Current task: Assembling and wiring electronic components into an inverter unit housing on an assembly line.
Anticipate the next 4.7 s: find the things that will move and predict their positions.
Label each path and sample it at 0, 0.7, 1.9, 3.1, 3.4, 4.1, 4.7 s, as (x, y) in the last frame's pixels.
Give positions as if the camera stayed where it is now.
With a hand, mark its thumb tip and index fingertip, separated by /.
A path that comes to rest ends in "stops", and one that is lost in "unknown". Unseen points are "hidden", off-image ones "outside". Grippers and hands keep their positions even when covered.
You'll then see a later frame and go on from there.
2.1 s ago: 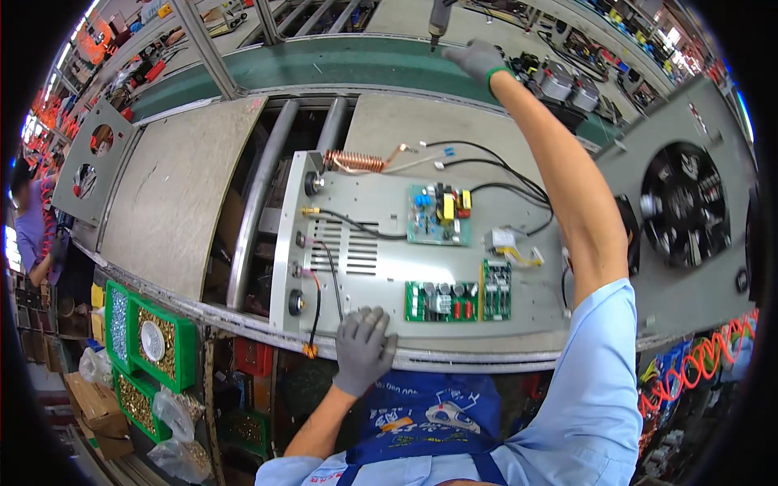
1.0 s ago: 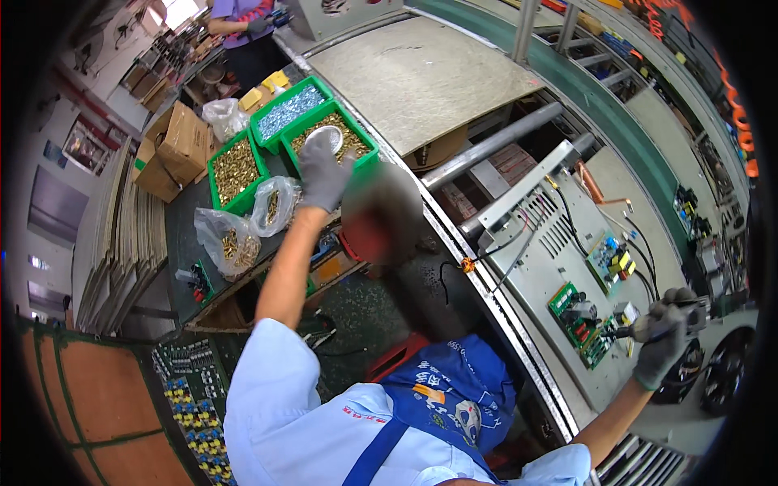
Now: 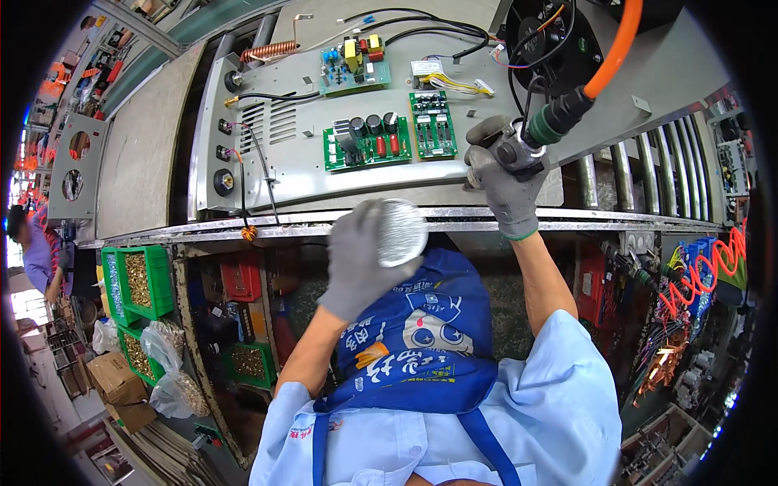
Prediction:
pneumatic screwdriver with orange hose: (518, 148) (536, 160) (493, 167) (514, 83) (511, 81) (480, 160) (504, 101)
small white round dish of screws: (396, 233) (434, 221) stops
left hand: (411, 260)/(378, 203) (442, 250)/(428, 200) (445, 250)/(428, 200) (446, 254)/(426, 199) (445, 253)/(429, 199) (448, 252)/(436, 203) (450, 251)/(430, 199)
right hand: (470, 151)/(477, 138) (486, 157)/(494, 140) (444, 170)/(449, 151) (469, 93)/(475, 69) (461, 87)/(472, 73) (435, 162)/(438, 145) (452, 104)/(465, 85)

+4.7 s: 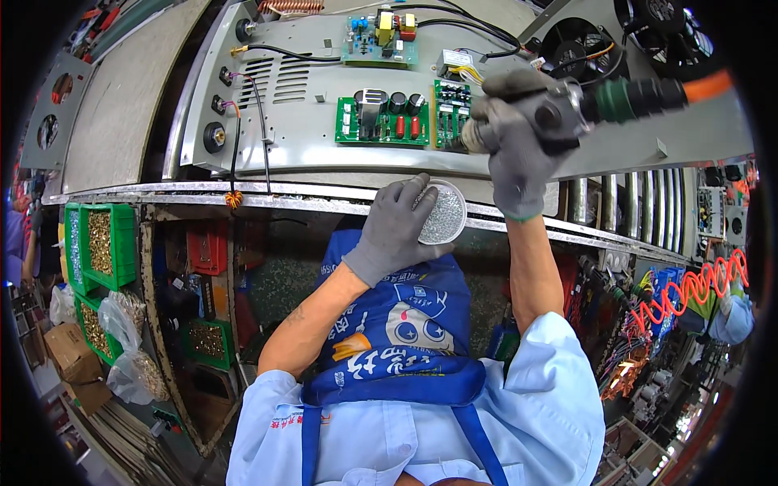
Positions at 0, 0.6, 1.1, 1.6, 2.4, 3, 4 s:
pneumatic screwdriver with orange hose: (557, 114) (511, 71) (524, 90) (533, 155) (524, 164) (543, 138) (549, 142)
right hand: (495, 102)/(510, 87) (456, 81)/(466, 73) (468, 87)/(482, 70) (474, 150)/(483, 123) (470, 156)/(477, 140) (479, 128)/(491, 104) (478, 133)/(497, 110)

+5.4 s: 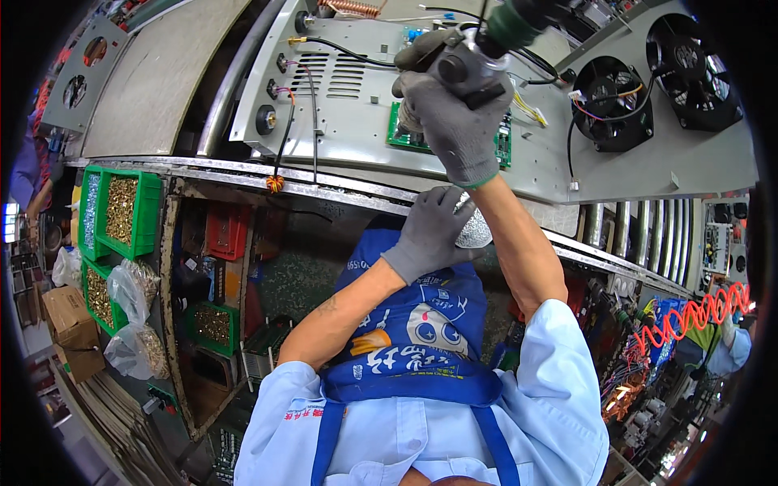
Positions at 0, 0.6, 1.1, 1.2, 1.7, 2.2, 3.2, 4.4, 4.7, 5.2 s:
pneumatic screwdriver with orange hose: (464, 64) (412, 43) (513, 83) (466, 64) (418, 54) (550, 118) (543, 165) (464, 20) (464, 21) (501, 9)
left hand: (475, 251)/(472, 204) (479, 252)/(473, 208) (474, 250)/(472, 199) (474, 249)/(471, 201) (481, 251)/(471, 210) (477, 249)/(478, 204) (475, 249)/(479, 203) (492, 253)/(483, 199) (494, 254)/(485, 202) (486, 248)/(479, 195)
right hand: (409, 76)/(416, 65) (372, 68)/(380, 61) (448, 90)/(457, 72) (411, 79)/(417, 65) (375, 76)/(383, 63) (481, 120)/(488, 102) (501, 161)/(509, 150) (425, 33)/(424, 17) (422, 39)/(423, 15) (441, 15)/outside

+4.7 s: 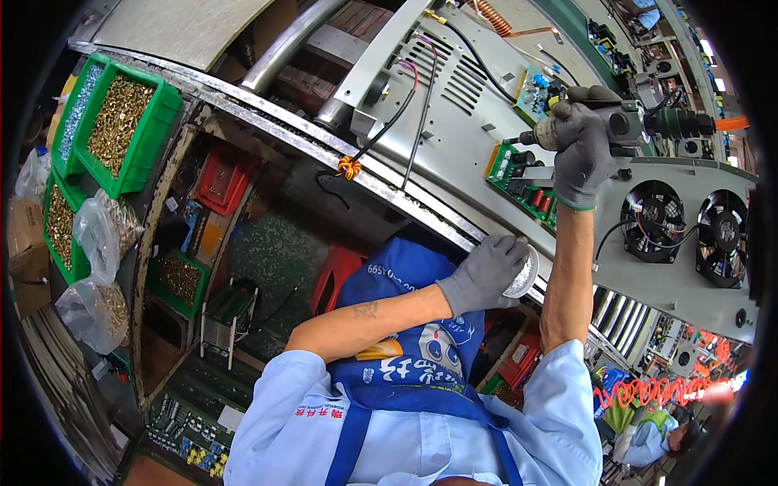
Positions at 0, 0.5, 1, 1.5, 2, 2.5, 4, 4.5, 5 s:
pneumatic screwdriver with orange hose: (620, 125) (658, 150) (627, 288) (606, 287) (607, 292) (602, 278) (636, 176) (641, 189) (604, 263)
left hand: (514, 299)/(523, 253) (509, 292)/(522, 245) (500, 291)/(524, 250) stops
right hand: (579, 112)/(587, 89) (622, 121)/(632, 102) (604, 260)/(620, 253) (586, 263)/(599, 256) (586, 262)/(600, 254) (580, 252)/(592, 246) (611, 162)/(617, 161) (620, 176)/(625, 173) (580, 243)/(596, 234)

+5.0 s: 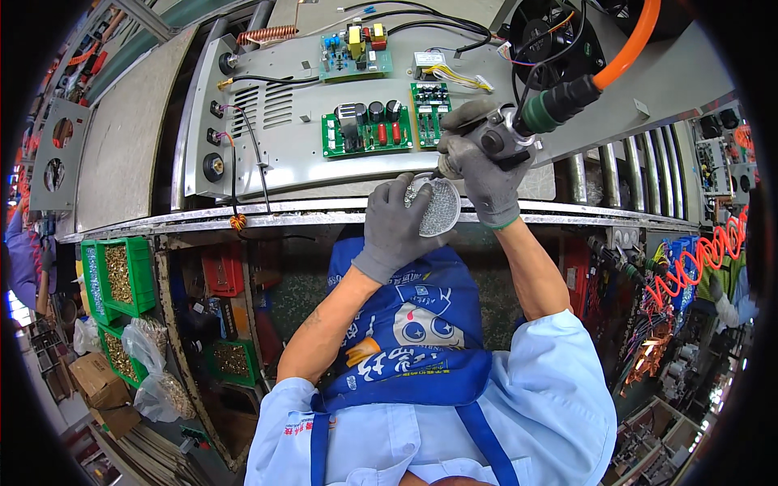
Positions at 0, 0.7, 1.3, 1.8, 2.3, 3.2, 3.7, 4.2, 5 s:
pneumatic screwdriver with orange hose: (502, 136) (561, 55) (514, 23) (514, 24) (516, 30) (514, 29) (495, 17) (517, 25) (512, 145)
right hand: (449, 139)/(458, 117) (493, 51)/(496, 34) (469, 27)/(479, 24) (467, 26)/(476, 20) (467, 27)/(479, 24) (471, 29)/(475, 20) (453, 27)/(461, 21) (470, 27)/(478, 21) (452, 143)/(459, 124)

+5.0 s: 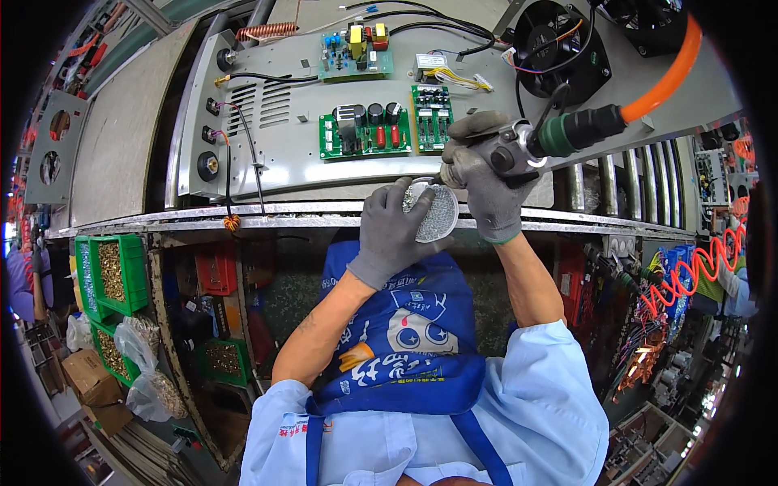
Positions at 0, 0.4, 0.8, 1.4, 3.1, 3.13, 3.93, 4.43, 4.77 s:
pneumatic screwdriver with orange hose: (513, 153) (494, 146) (520, 23) (455, 5) (513, 154) (513, 154) (482, 151) outside outside
right hand: (452, 149)/(460, 130) (444, 151)/(451, 128) (454, 32)/(461, 17) (416, 18)/(422, 10) (450, 148)/(459, 127) (451, 147)/(459, 127) (435, 151)/(443, 133) outside outside

